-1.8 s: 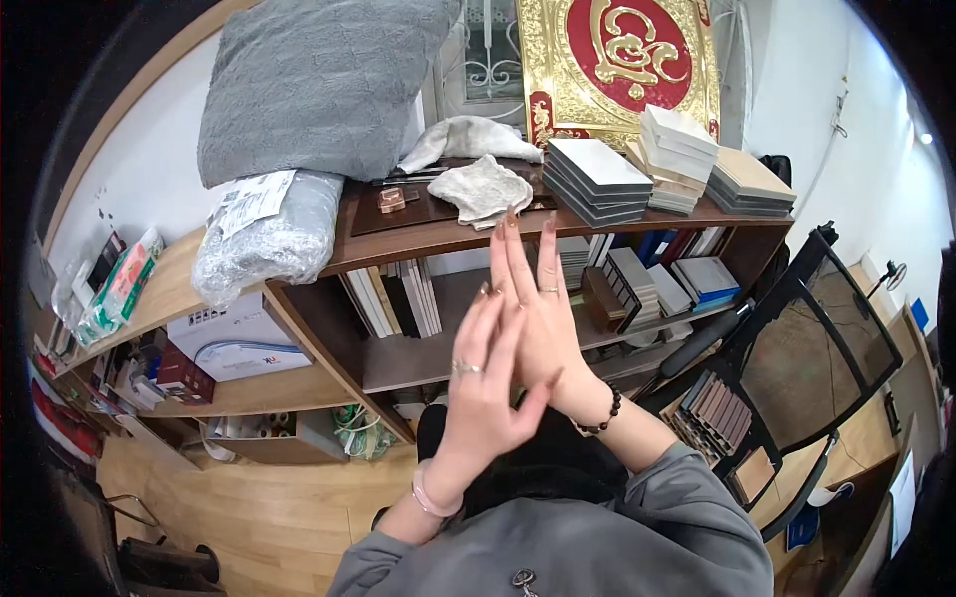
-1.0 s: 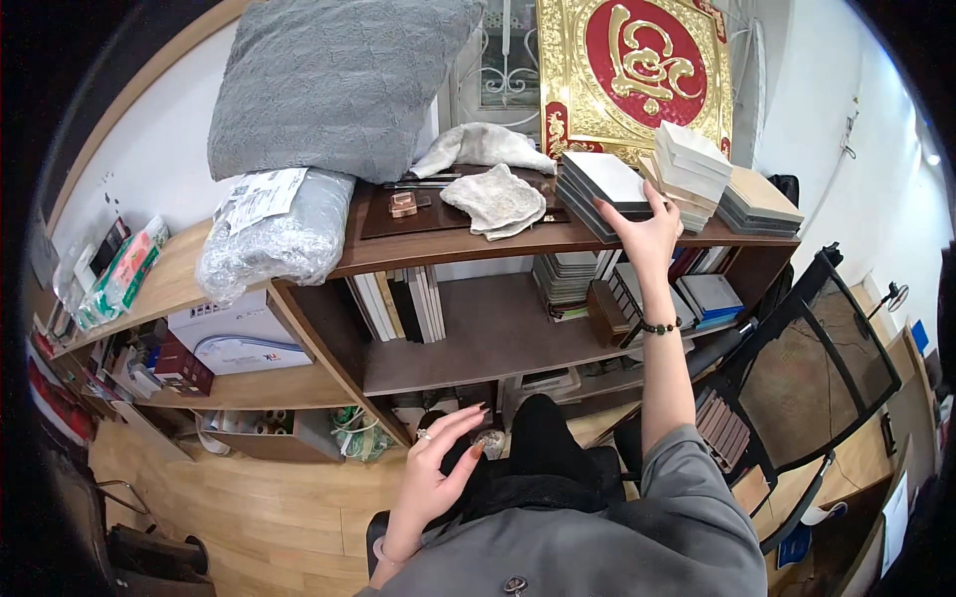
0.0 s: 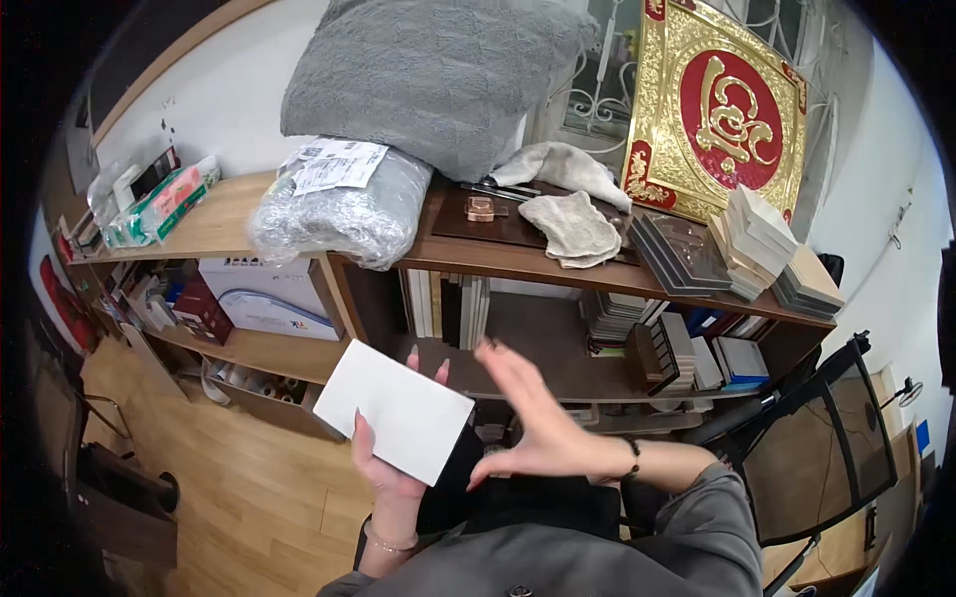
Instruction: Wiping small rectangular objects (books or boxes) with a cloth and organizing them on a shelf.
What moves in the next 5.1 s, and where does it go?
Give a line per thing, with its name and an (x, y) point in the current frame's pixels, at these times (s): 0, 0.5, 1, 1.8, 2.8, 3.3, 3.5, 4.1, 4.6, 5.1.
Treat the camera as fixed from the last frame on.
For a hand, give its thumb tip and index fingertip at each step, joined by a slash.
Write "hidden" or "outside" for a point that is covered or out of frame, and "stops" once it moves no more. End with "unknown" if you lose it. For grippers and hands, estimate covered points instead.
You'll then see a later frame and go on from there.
white and dark grey tile sample: (394, 410) (369, 454) (380, 495) (435, 458) (488, 499) (470, 478) (460, 476) (469, 545) (438, 577) (480, 555)
long white cloth: (559, 167) (543, 168) (569, 411) (447, 459) (545, 439) (469, 446) (466, 453) (490, 484) (475, 519) (535, 537)
left hand: (350, 412)/(390, 358) (316, 447)/(370, 399) (315, 483)/(400, 393) (404, 466)/(442, 420) (460, 482)/(489, 450) (392, 441)/(460, 410) (395, 447)/(471, 418) (438, 553)/(488, 485) (392, 546)/(466, 481) (411, 526)/(445, 454)
right hand: (476, 454)/(485, 355) (576, 159)/(584, 156) (572, 382)/(594, 323) outside (515, 452)/(544, 385) (470, 486)/(461, 433) (457, 502)/(440, 455) (462, 570)/(478, 530) (475, 583)/(491, 555) (496, 567)/(540, 508)

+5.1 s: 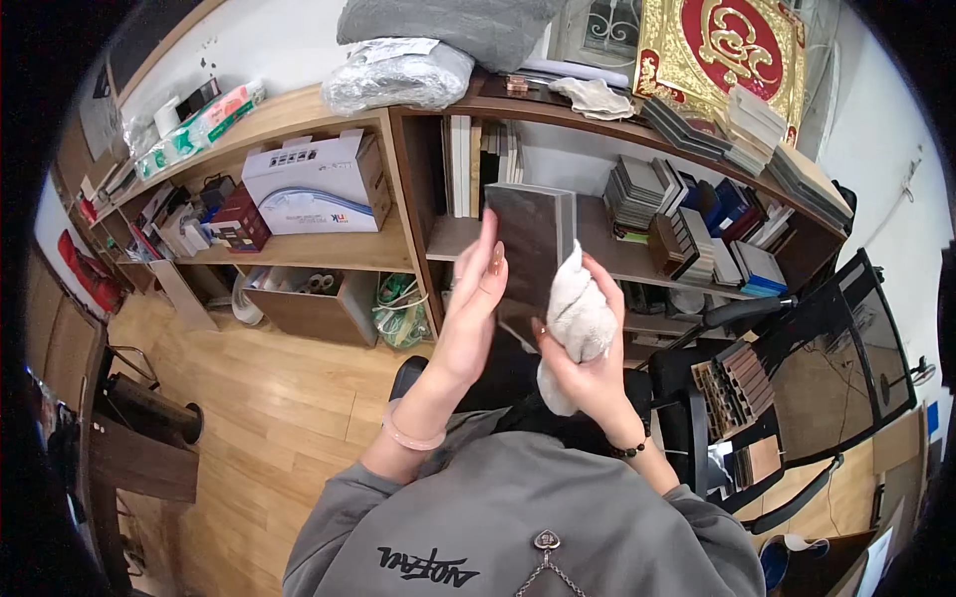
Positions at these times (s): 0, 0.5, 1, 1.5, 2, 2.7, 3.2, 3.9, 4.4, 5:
white and dark grey tile sample: (530, 261) (523, 278) (539, 264) (520, 292) (526, 316) (548, 311) (523, 297) (516, 266) (489, 235) (544, 272)
long white cloth: (577, 321) (623, 300) (557, 326) (542, 263) (560, 249) (686, 249) (560, 285) (576, 323) (538, 292) (594, 247)
left hand: (463, 252)/(493, 223) (473, 257)/(531, 257) (462, 284)/(537, 295) (446, 238)/(519, 239) (543, 324)/(543, 297) (557, 335)/(557, 319) (470, 269)/(528, 293) (460, 244)/(514, 233) (436, 252)/(483, 237) (533, 285)/(537, 279)
right hand: (541, 329)/(581, 263) (641, 280)/(664, 250) (530, 393)/(513, 358) (539, 317)/(522, 263) (542, 280)/(552, 217) (683, 223)/(717, 205) (570, 313)/(561, 246) (597, 353)/(575, 306) (542, 335)/(516, 297) (591, 268)/(626, 221)

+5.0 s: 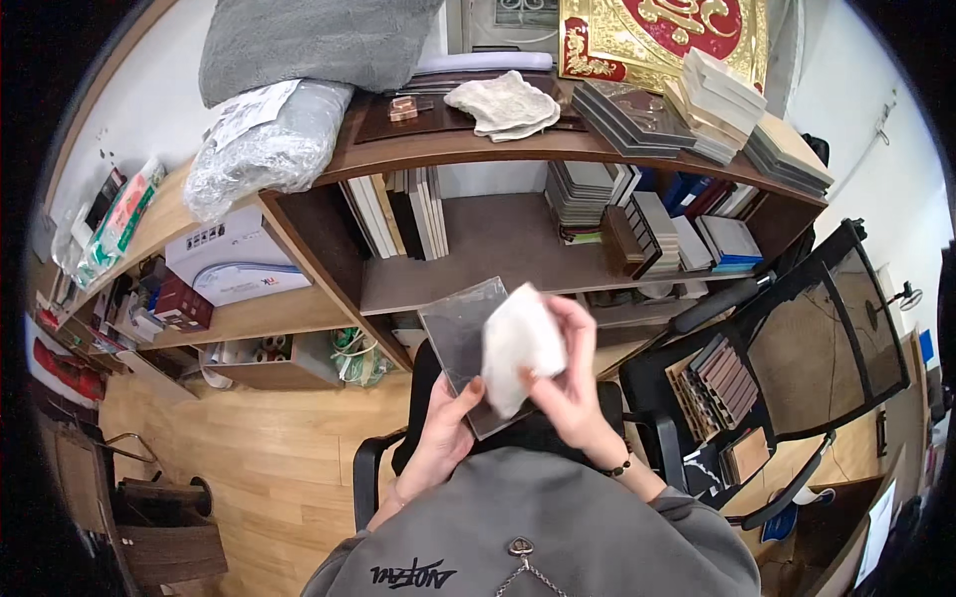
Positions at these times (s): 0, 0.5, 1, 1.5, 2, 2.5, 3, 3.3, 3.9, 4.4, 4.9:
white and dark grey tile sample: (475, 351) (428, 339) (455, 337) (465, 336) (483, 365) (481, 411) (476, 350) (470, 342) (443, 350) (449, 322) (446, 340)
long white cloth: (520, 346) (532, 345) (504, 373) (502, 383) (586, 275) (479, 384) (561, 283) (621, 247) (471, 308) (440, 378) (500, 261)
left hand: (463, 378)/(471, 354) (450, 374)/(442, 343) (478, 376)/(467, 341) (456, 359)/(468, 343) (472, 388)/(477, 371) (461, 435)/(478, 374) (430, 364)/(474, 335) (410, 346)/(462, 322) (404, 368)/(448, 331) (397, 377)/(433, 337) (395, 383)/(429, 332)
right hand: (518, 376)/(559, 298) (601, 341)/(588, 310) (525, 388)/(513, 321) (509, 386)/(513, 336) (646, 270)/(622, 248) (510, 373)/(495, 328) (582, 272)/(580, 263) (662, 223)/(656, 205) (463, 374)/(456, 329) (461, 394)/(445, 356) (488, 327)/(486, 283)

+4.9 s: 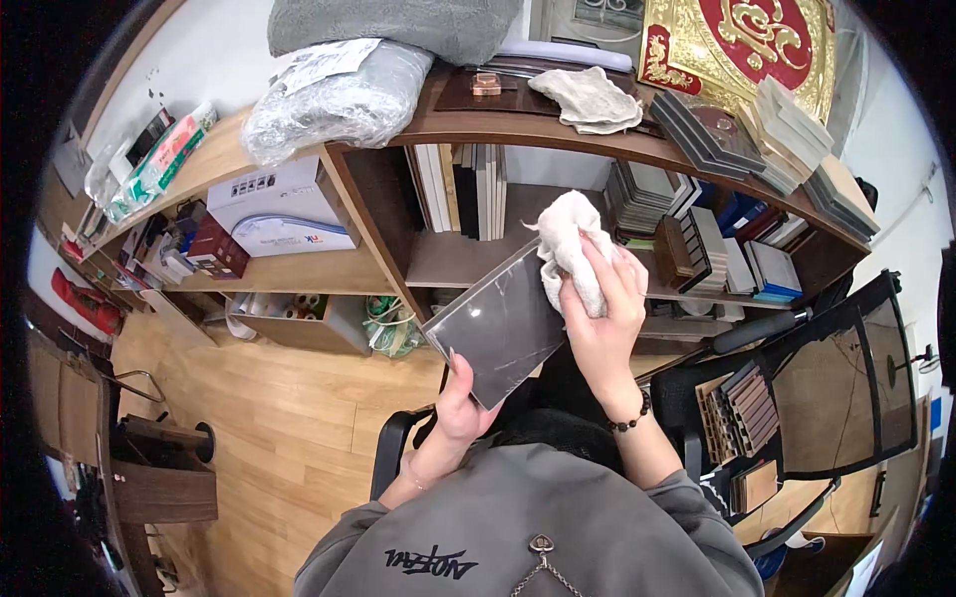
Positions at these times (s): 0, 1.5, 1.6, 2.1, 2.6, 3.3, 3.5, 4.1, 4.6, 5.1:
white and dark grey tile sample: (503, 321) (483, 326) (488, 323) (505, 297) (525, 294) (537, 326) (525, 325) (564, 310) (547, 313) (529, 315)
long white cloth: (572, 251) (524, 282) (551, 266) (585, 299) (573, 345) (651, 288) (571, 295) (525, 332) (585, 287) (534, 325)
left hand: (445, 356)/(485, 311) (432, 345)/(477, 307) (435, 354)/(477, 309) (421, 336)/(463, 292) (490, 342)/(480, 305) (523, 356)/(518, 313) (495, 341)/(519, 319) (469, 331)/(531, 308) unknown
right hand: (547, 315)/(556, 270) (517, 361)/(509, 328) (544, 319)/(553, 278) (604, 294)/(580, 270) (562, 326)/(550, 306) (636, 295)/(632, 277) (541, 354)/(554, 306) (541, 381)/(543, 327) (567, 328)/(590, 274) (532, 376)/(535, 321)

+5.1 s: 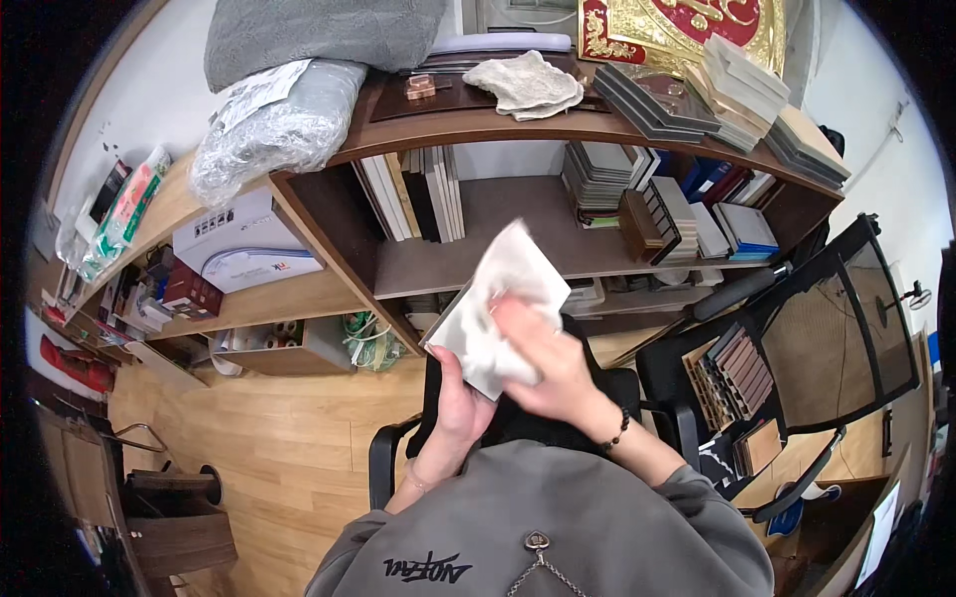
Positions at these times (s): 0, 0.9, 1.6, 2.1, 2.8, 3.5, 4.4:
white and dark grey tile sample: (496, 310) (508, 306) (504, 308) (541, 234) (559, 219) (558, 201) (557, 202)
long white cloth: (500, 321) (482, 381) (541, 301) (578, 355) (622, 351) (605, 358) (601, 363)
left hand: (428, 346)/(474, 307) (423, 353)/(491, 316) (472, 363)/(494, 313) (530, 269)/(525, 241) (562, 265)/(558, 224) (554, 229)/(545, 206) (552, 227)/(544, 204)
right hand: (507, 372)/(500, 317) (509, 385)/(499, 339) (530, 345)/(540, 288) (602, 337)/(582, 324) (640, 338)/(620, 330) (620, 342)/(601, 338) (614, 346)/(595, 344)

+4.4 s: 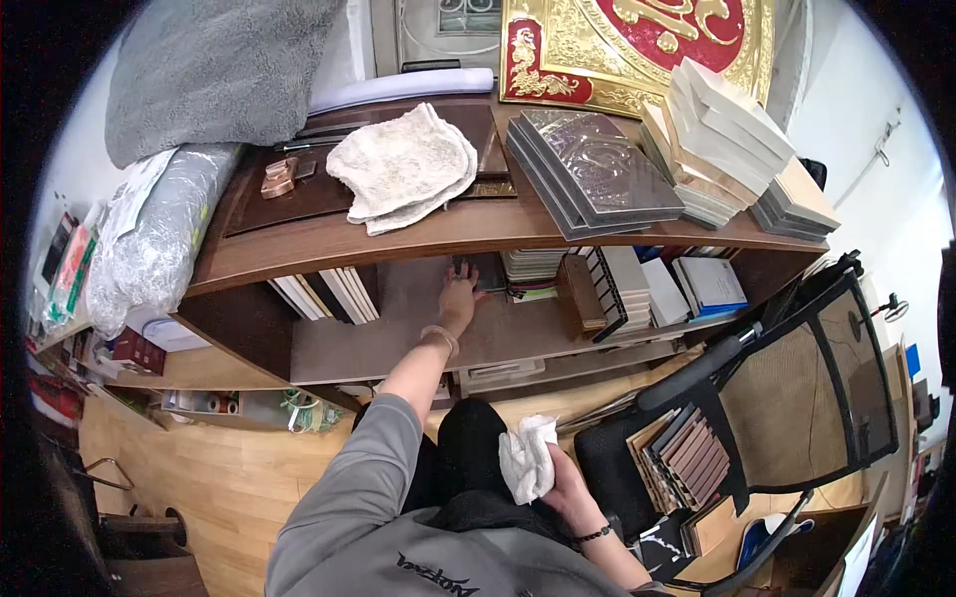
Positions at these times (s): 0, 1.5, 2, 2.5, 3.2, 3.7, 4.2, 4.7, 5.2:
white and dark grey tile sample: (482, 272) (455, 282) stops
long white cloth: (527, 457) (566, 468) (487, 465) (423, 467) (348, 487) (353, 473) (332, 514) (348, 465) (411, 409)
dark marbled tile sample: (602, 164) (470, 493) (382, 481) (340, 514) (330, 498) (338, 514) (334, 487) (343, 496) (338, 513)
left hand: (481, 294)/(474, 266) (436, 492)/(455, 497) (337, 471)/(371, 410) (311, 502)/(362, 456) (287, 510)/(328, 478) (303, 501)/(354, 449) (281, 490)/(328, 453) (296, 493)/(345, 450) (316, 527)/(352, 444)
right hand: (543, 440)/(522, 435) (589, 449)/(550, 412) (472, 461)/(477, 427) (431, 484)/(454, 433) (378, 528)/(341, 505) (375, 479)/(366, 455) (375, 507)/(344, 490) (379, 492)/(353, 473) (406, 451)/(402, 417)

